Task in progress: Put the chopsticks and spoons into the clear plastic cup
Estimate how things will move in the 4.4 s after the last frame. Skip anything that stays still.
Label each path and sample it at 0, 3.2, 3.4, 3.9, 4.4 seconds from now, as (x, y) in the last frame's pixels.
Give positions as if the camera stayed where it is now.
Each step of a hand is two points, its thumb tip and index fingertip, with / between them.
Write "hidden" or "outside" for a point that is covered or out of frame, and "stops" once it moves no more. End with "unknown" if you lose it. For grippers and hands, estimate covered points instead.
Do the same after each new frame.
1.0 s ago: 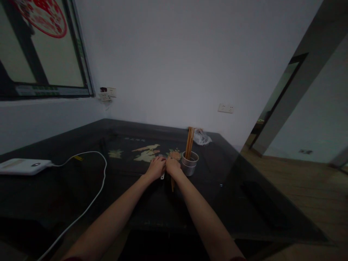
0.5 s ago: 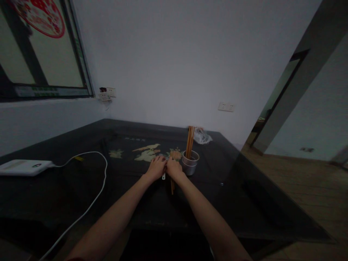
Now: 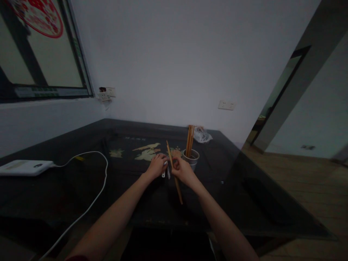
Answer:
wooden chopsticks: (175, 172) hidden (196, 144) stops
left hand: (166, 164)/(170, 160) (192, 166)/(187, 153) stops

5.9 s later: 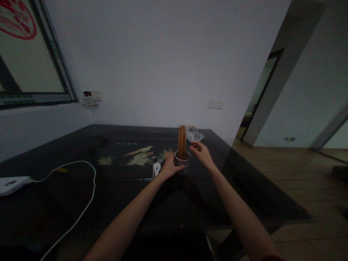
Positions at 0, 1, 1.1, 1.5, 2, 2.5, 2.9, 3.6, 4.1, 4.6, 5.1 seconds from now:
metal spoon: (153, 165) (153, 165) (153, 165) (153, 165) (154, 167) (152, 167) (150, 165) (151, 150) (180, 132) (179, 147) (179, 150)
left hand: (184, 166)/(180, 154) (157, 154)/(157, 155) unknown
right hand: (190, 148)/(191, 143) (188, 171)/(190, 159) (186, 173)/(188, 159) (184, 173)/(187, 159) (184, 172)/(188, 158) (181, 172)/(186, 158) (181, 172)/(185, 160) stops

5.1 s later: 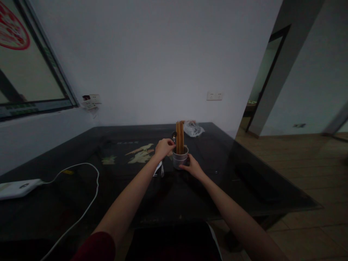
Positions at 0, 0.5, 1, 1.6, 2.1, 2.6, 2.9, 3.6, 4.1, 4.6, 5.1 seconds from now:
left hand: (175, 146)/(174, 146) (174, 147)/(174, 146) (175, 145)/(174, 146) (175, 145)/(174, 146) (175, 145)/(174, 146) (174, 145)/(174, 144) (173, 145)/(173, 144) (161, 153)/(162, 152) (156, 156)/(158, 155) (154, 155)/(156, 154) (153, 156)/(156, 155)
right hand: (179, 166)/(183, 155) (180, 166)/(183, 155) (180, 166)/(183, 155) (180, 166)/(184, 155) (180, 167)/(183, 155) (180, 166)/(184, 155) (180, 166)/(183, 155) (180, 167)/(184, 155) (192, 155)/(194, 157) (158, 162)/(158, 163) (158, 159)/(158, 158)

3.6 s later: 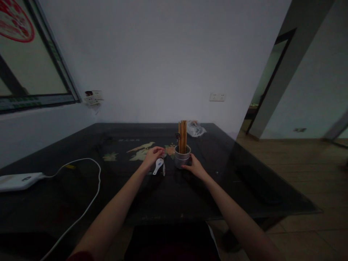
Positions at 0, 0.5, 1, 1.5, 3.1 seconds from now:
left hand: (163, 151)/(164, 150) (157, 154)/(160, 154) (155, 153)/(158, 153) (155, 154)/(157, 153) (152, 151)/(154, 150)
right hand: (182, 166)/(186, 154) (195, 155)/(197, 157) (160, 160)/(160, 161) (160, 157)/(160, 156) (158, 151)/(159, 150)

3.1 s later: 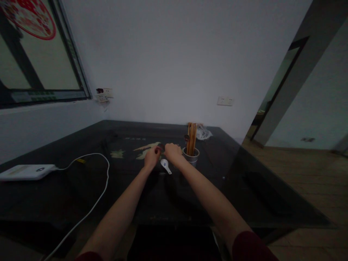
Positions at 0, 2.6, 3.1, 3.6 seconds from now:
right hand: (166, 151)/(167, 151) (193, 149)/(193, 151) stops

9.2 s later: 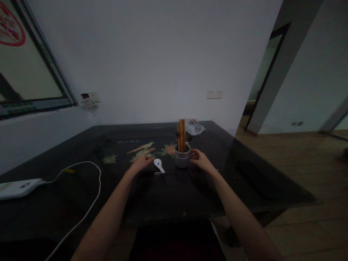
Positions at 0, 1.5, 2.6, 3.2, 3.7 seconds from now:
white ceramic soup spoon: (159, 165) (167, 155) (182, 147) stops
left hand: (154, 159)/(150, 166) (167, 151)/(165, 154) (180, 145)/(178, 146) stops
right hand: (190, 161)/(190, 151) (185, 165)/(186, 153) (182, 165)/(186, 153) (182, 164)/(186, 153) (180, 163)/(185, 152)

